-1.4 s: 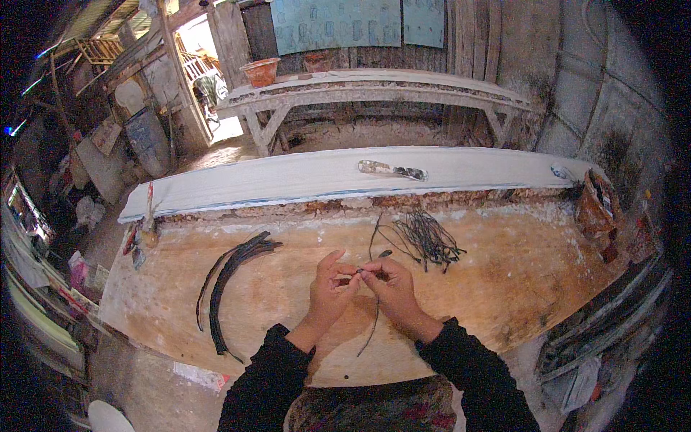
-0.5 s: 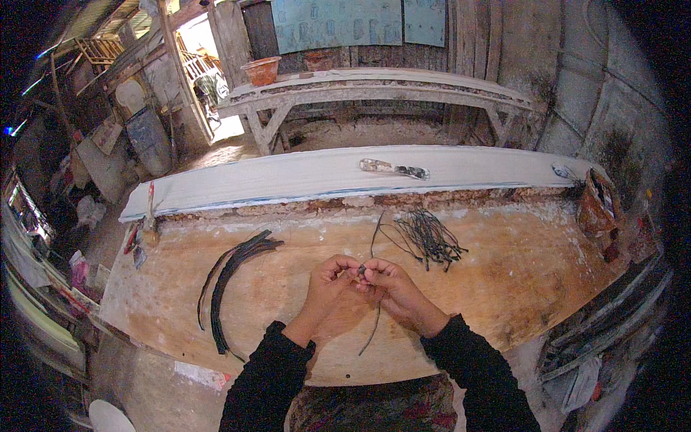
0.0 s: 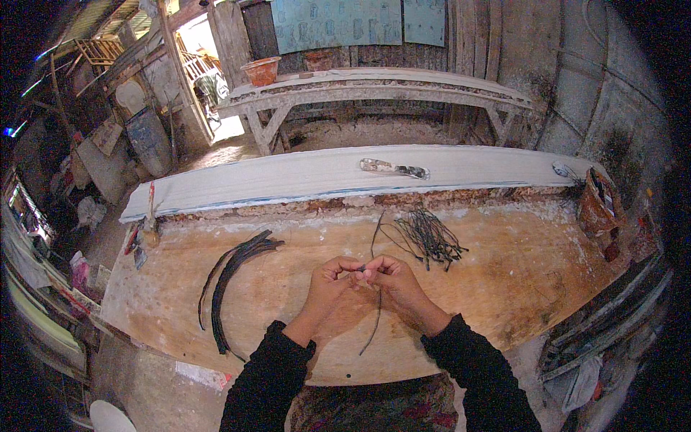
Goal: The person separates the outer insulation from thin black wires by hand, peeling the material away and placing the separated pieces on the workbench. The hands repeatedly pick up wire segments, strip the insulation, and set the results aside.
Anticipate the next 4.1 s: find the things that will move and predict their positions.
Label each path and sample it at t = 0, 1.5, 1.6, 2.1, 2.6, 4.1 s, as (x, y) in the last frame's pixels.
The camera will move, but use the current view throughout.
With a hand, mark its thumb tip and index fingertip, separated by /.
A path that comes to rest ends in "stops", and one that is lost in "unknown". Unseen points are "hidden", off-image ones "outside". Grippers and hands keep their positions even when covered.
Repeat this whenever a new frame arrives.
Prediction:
thin black strip: (362, 268) (369, 262) (359, 256) (350, 262) (373, 268) (343, 260)
left hand: (361, 273)/(360, 267) (349, 265)/(352, 263) (340, 261)/(344, 258) (335, 257)/(323, 237) (361, 289)/(358, 266) (325, 254)/(321, 254)
right hand: (365, 271)/(367, 271) (382, 254)/(379, 250) (383, 252)/(378, 248) (370, 272)/(369, 264) (389, 249)/(388, 244) (369, 273)/(366, 268)

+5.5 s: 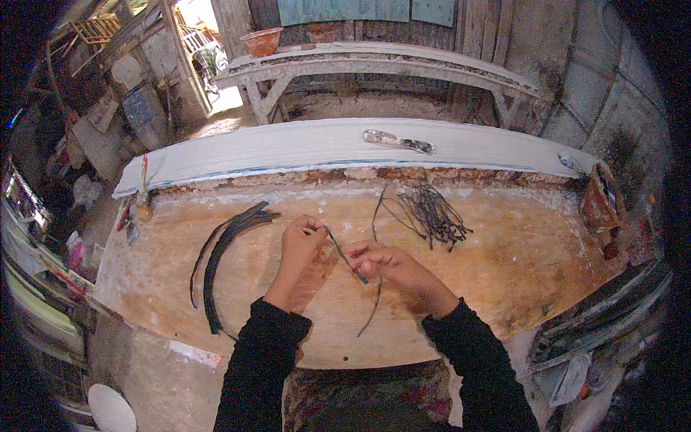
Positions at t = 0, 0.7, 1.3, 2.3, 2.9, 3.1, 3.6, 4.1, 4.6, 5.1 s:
thin black strip: (342, 254) (385, 247) (340, 255) (382, 238) (345, 254) (365, 241) (384, 241) (338, 257) (370, 238) (384, 238)
left hand: (328, 230)/(324, 230) (373, 275)/(368, 273) (324, 226)/(321, 228) (363, 257)/(356, 259) (331, 231)/(330, 232) (351, 247)/(349, 244) (369, 259)/(365, 257) (332, 228)/(327, 231) (358, 249)/(354, 246) (367, 256)/(360, 255)
right hand: (361, 270)/(356, 270) (392, 225)/(396, 222) (357, 276)/(355, 274) (395, 224)/(402, 221) (357, 274)/(357, 272) (379, 243)/(382, 244) (399, 221)/(403, 219) (345, 291)/(342, 283) (383, 236)/(388, 234) (398, 224)/(401, 223)

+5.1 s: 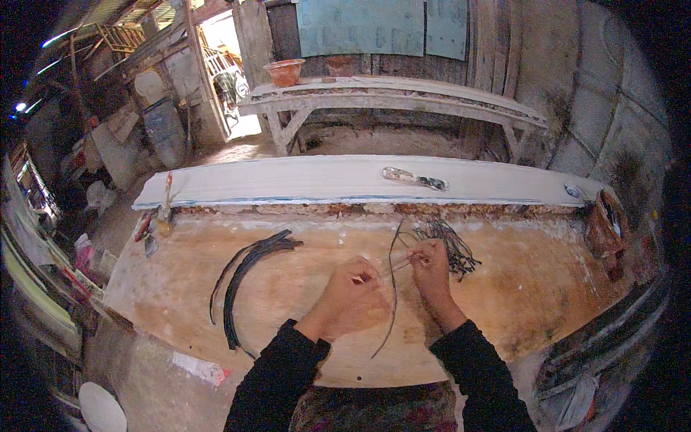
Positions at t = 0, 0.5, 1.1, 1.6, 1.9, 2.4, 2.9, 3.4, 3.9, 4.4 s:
thin black strip: (397, 268) (361, 282) (369, 279) (404, 275) (393, 264) (360, 284) (402, 279) (353, 270) (365, 274) (408, 282)
left hand: (382, 284)/(375, 283) (349, 257)/(346, 257) (357, 262)/(357, 263) (399, 304)/(397, 302) (375, 277)/(373, 280) (353, 262)/(353, 261) (393, 305)/(390, 305) (343, 257)/(342, 256) (355, 267)/(355, 264) (404, 310)/(405, 312)
right hand: (411, 255)/(414, 255) (368, 307)/(368, 301) (377, 300)/(380, 298) (413, 256)/(415, 250) (408, 261)/(411, 253) (369, 311)/(371, 310) (406, 256)/(409, 254) (371, 296)/(371, 296) (376, 295)/(378, 295) (405, 256)/(406, 255)

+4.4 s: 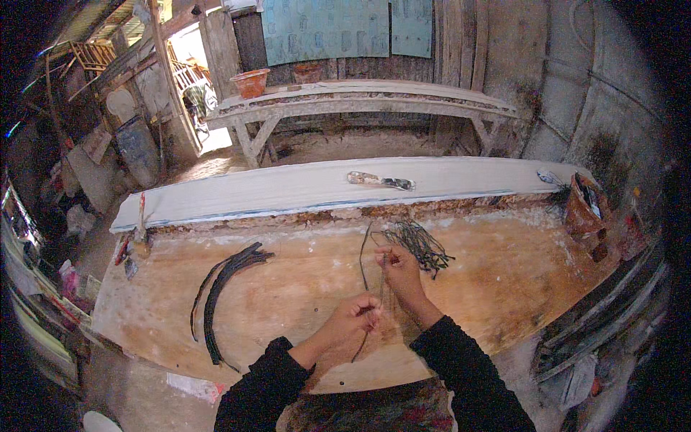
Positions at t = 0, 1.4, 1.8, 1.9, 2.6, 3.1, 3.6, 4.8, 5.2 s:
thin black strip: (382, 284) (334, 266) (413, 251) (412, 242) hidden hidden hidden hidden hidden
thin black strip: (366, 287) (366, 287) (366, 287) (366, 287) (343, 287) (345, 267) (359, 251) (332, 261) (326, 258)
left hand: (381, 312)/(382, 314) (305, 258)/(305, 258) (366, 300)/(357, 297) (364, 296)/(358, 294) (359, 293)/(353, 287) (312, 264)/(310, 262) (316, 270)/(316, 269) (353, 282)/(354, 285) (356, 281)/(358, 285)
right hand: (378, 258)/(379, 257) (364, 280)/(369, 279) (415, 244)/(423, 239) (406, 247)/(411, 243) (365, 286)/(365, 281) (389, 256)/(391, 264) (434, 227)/(426, 218) (358, 282)/(362, 280) (357, 280)/(364, 280)

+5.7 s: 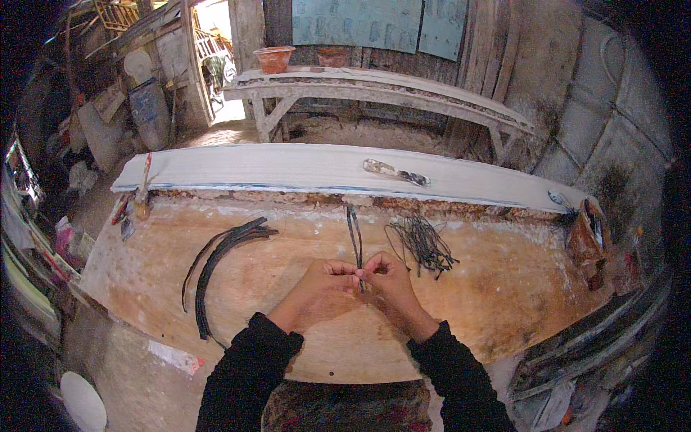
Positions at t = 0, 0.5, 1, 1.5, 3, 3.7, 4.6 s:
thin black strip: (355, 240) (360, 240) (343, 240) (345, 242) (373, 253) (360, 278) (358, 264)
left hand: (357, 278)/(360, 276) (358, 282)/(360, 277) (345, 265)/(350, 263) (348, 266)/(352, 267) (349, 268)/(344, 255) (360, 283)/(360, 273) (351, 275)/(349, 254)
right hand: (359, 271)/(367, 273) (358, 270)/(364, 273) (356, 284)/(353, 272) (354, 283)/(354, 274) (356, 283)/(355, 273) (366, 267)/(365, 269) (356, 272)/(357, 273)

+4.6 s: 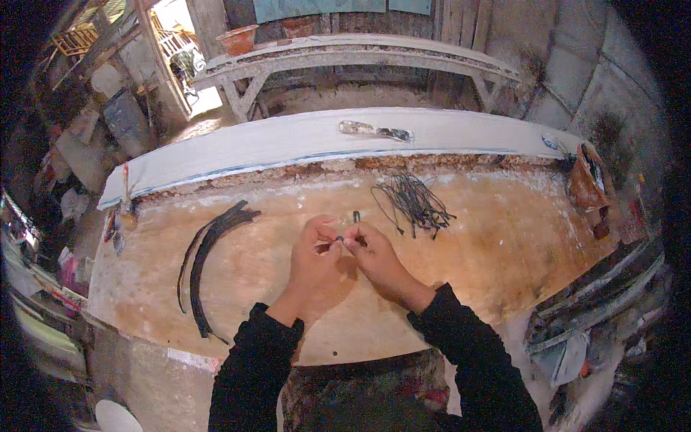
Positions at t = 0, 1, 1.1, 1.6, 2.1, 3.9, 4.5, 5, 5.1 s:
thin black strip: (345, 233) (341, 248) (342, 253) (336, 257) (353, 234) (346, 227) (330, 249) (366, 245) (361, 236)
left hand: (341, 246)/(334, 224) (343, 245)/(343, 239) (343, 243)/(344, 240) (326, 229)/(325, 231) (348, 243)/(346, 231) (320, 233)/(318, 236) (314, 228)/(314, 228) (358, 275)/(355, 273) (350, 257)/(345, 258)
right hand: (345, 242)/(347, 243) (346, 243)/(353, 243) (346, 243)/(355, 242) (341, 246)/(354, 241) (353, 236)/(363, 220) (372, 221)/(373, 219) (344, 272)/(344, 270) (369, 217)/(369, 215) (375, 214)/(376, 212)

